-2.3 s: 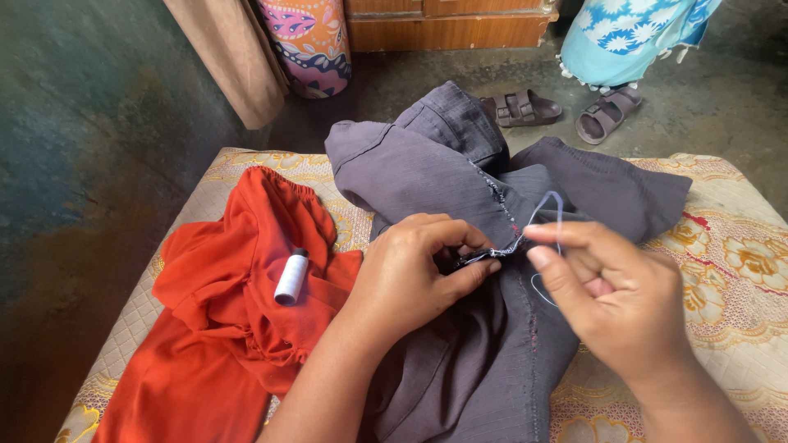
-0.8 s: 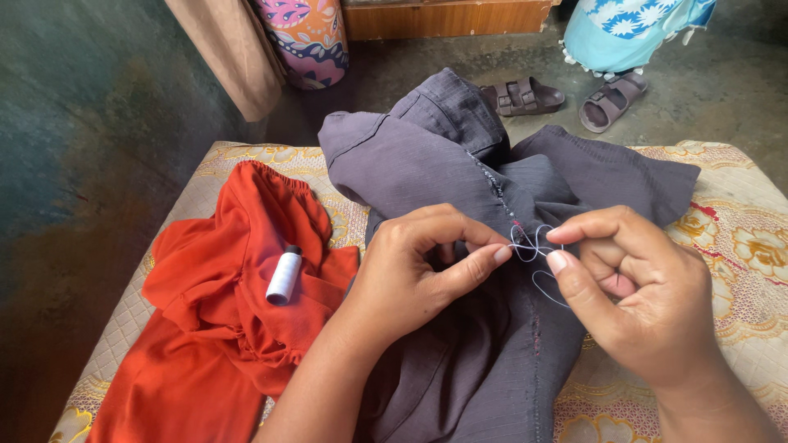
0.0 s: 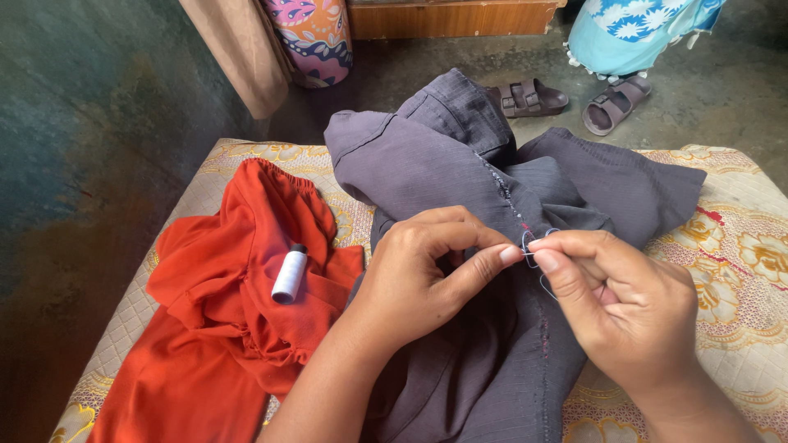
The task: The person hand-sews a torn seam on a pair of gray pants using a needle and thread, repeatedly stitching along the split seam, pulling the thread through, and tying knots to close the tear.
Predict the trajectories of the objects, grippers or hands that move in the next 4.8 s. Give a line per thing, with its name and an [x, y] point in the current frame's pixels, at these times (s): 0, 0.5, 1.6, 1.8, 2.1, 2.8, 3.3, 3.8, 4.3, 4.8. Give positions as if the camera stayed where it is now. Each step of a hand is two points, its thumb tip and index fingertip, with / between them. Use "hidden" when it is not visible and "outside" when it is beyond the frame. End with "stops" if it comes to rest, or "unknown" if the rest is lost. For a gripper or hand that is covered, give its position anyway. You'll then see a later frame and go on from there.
left hand: [511, 254]/[507, 249] [516, 266]/[509, 254] [504, 250]/[502, 248] [504, 248]/[504, 250] [506, 255]/[500, 260] [500, 244]/[500, 252] [514, 259]/[507, 265] [517, 254]/[506, 253] [506, 250]/[501, 255] [511, 250]/[507, 251]
right hand: [548, 251]/[549, 241] [547, 254]/[547, 243] [525, 263]/[534, 246] [524, 258]/[534, 244] [522, 264]/[535, 254] [533, 263]/[533, 245] [533, 260]/[536, 247] [537, 256]/[542, 238] [541, 252]/[550, 232] [532, 261]/[536, 246]

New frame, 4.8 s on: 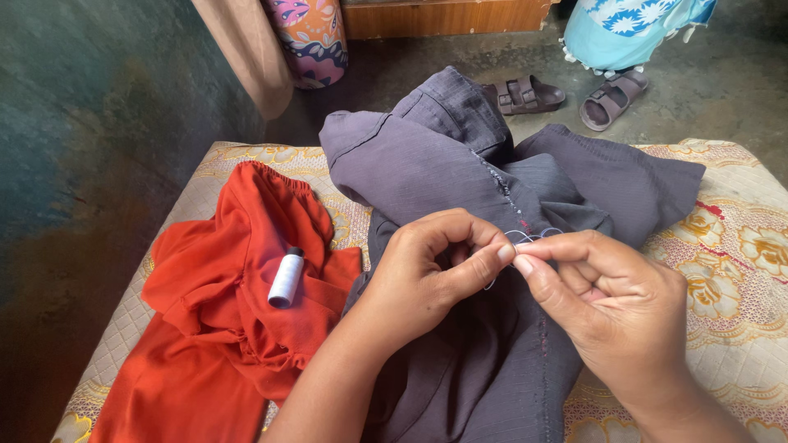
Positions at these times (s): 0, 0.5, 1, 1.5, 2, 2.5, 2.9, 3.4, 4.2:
sewing needle with white thread: [517, 247] [534, 251] [520, 251] [528, 256] [546, 250] [518, 246] [526, 255] [522, 253] [530, 258]
left hand: [506, 254]/[502, 254] [499, 242]/[494, 248] [509, 256]/[502, 254] [507, 260]/[494, 260] [494, 233]/[489, 241] [494, 248]/[486, 222] [479, 280]/[489, 252] [478, 283]/[492, 252] [477, 290]/[493, 262]
right hand: [528, 264]/[532, 249] [544, 263]/[545, 259] [529, 266]/[536, 254] [536, 276]/[538, 273] [553, 267]/[565, 260] [531, 254]/[531, 244] [537, 254]/[543, 253] [534, 285]/[532, 236] [538, 257]/[549, 246]

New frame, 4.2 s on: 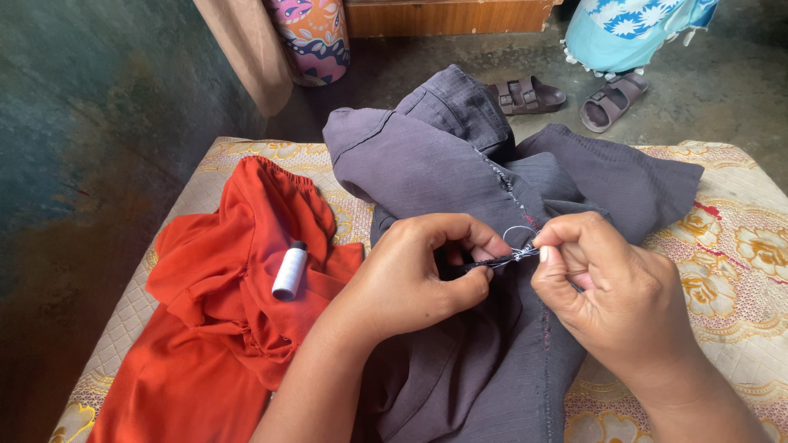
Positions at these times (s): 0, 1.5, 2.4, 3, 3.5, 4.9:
sewing needle with white thread: [533, 250] [544, 244] [538, 241] [528, 251] [582, 274] outside
left hand: [480, 280]/[496, 253] [473, 268]/[479, 243] [474, 254]/[474, 235] [496, 244]/[475, 235] [477, 240]/[464, 232] [476, 261]/[476, 254]
right hand: [541, 249]/[553, 238] [564, 251]/[549, 238] [552, 261]/[552, 241] [539, 264]/[540, 259] [616, 290]/[608, 293] outside

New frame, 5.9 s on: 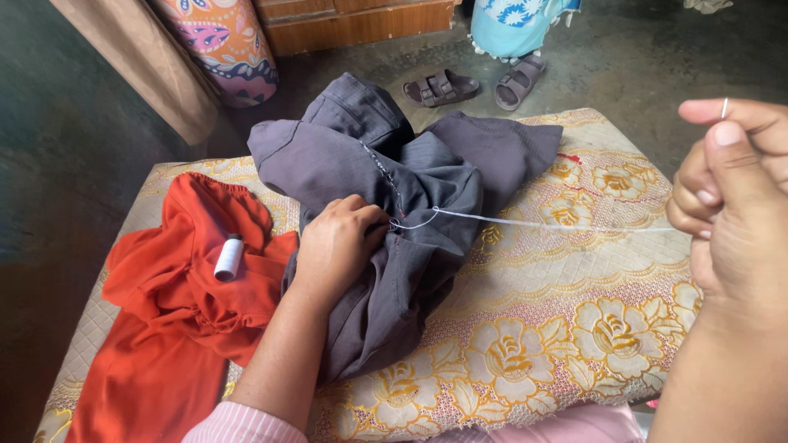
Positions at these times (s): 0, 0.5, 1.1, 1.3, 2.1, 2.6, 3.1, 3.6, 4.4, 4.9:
gray pants: [394, 217] [400, 215] [400, 214] [401, 211] [394, 196] [385, 190] [382, 190] [381, 191] [374, 205] [382, 207]
sewing needle with white thread: [724, 113] [729, 132] hidden hidden [405, 226] [395, 234] [396, 234] [398, 233] [396, 205] [441, 146]
left hand: [385, 230]/[382, 224] [387, 232]/[382, 224] [388, 233]/[384, 224] [390, 226]/[382, 218] [380, 236]/[370, 215] [368, 231]/[358, 223] [369, 234]/[362, 223] [372, 231]/[362, 223] [379, 232]/[371, 223] [374, 230]/[364, 225]
right hand: [725, 125]/[702, 116] [731, 141]/[708, 135] [708, 154]/[683, 152] [674, 176]/[659, 165] [417, 242]/[419, 230] [412, 246]/[416, 236] [411, 247]/[412, 240] [407, 246]/[407, 238] [402, 198]/[406, 195] [467, 131]/[444, 143]

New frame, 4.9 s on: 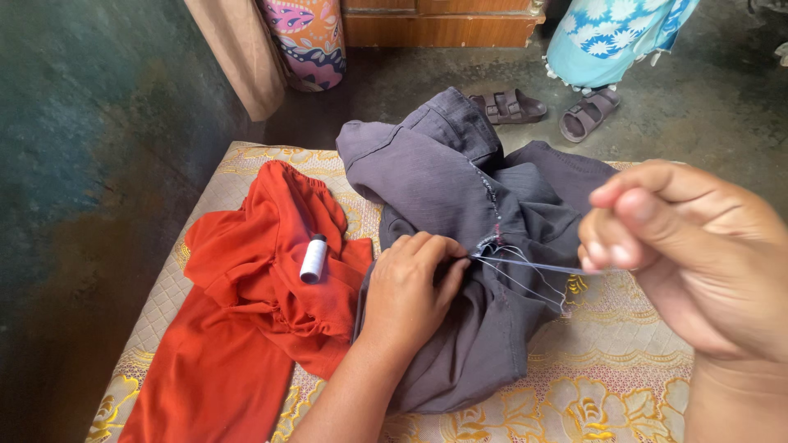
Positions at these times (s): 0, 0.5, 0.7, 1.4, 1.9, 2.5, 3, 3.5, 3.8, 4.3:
sewing needle with white thread: [603, 207] [565, 304] outside [522, 233] [504, 232] [513, 228] [470, 243] [474, 250] stops
left hand: [464, 263]/[455, 256] [449, 243]/[446, 231] [451, 252]/[457, 231] [519, 221]/[519, 217] [471, 248]/[472, 234] [459, 254]/[448, 241] stops
right hand: [646, 199]/[607, 204] [590, 307]/[578, 310] outside [520, 248]/[502, 224] [520, 227]/[509, 237] [551, 256]/[521, 237] [478, 256]/[482, 244] [485, 262]/[486, 251] stops

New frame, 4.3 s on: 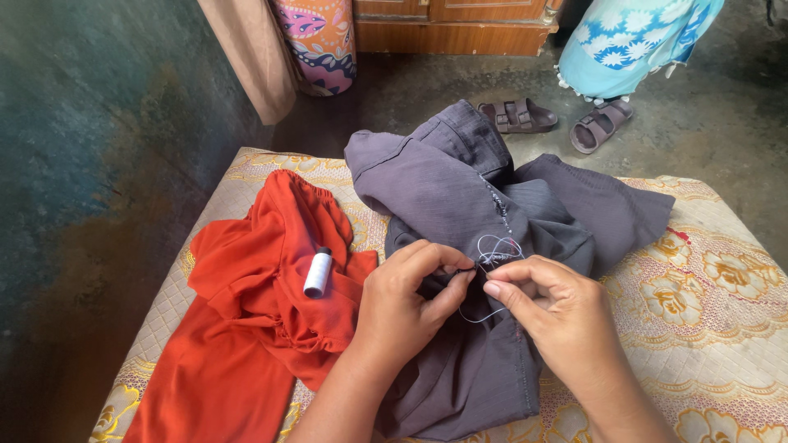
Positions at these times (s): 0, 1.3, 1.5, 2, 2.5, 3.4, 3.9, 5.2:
sewing needle with white thread: [483, 273] [582, 242] [576, 238] [624, 222] [579, 220] [541, 231] [541, 229] [488, 236]
left hand: [464, 278]/[459, 263] [476, 281]/[477, 271] [474, 279]/[470, 268] [485, 283]/[477, 260] [467, 232]/[465, 233] [491, 265]/[479, 259] [473, 231]/[458, 179] [474, 277]/[475, 224]
right hand: [493, 287]/[494, 278] [597, 244]/[601, 241] [589, 242]/[586, 235] [616, 247]/[612, 226] [593, 233]/[588, 215] [543, 242]/[527, 223] [549, 232]/[540, 216] [493, 246]/[492, 211]

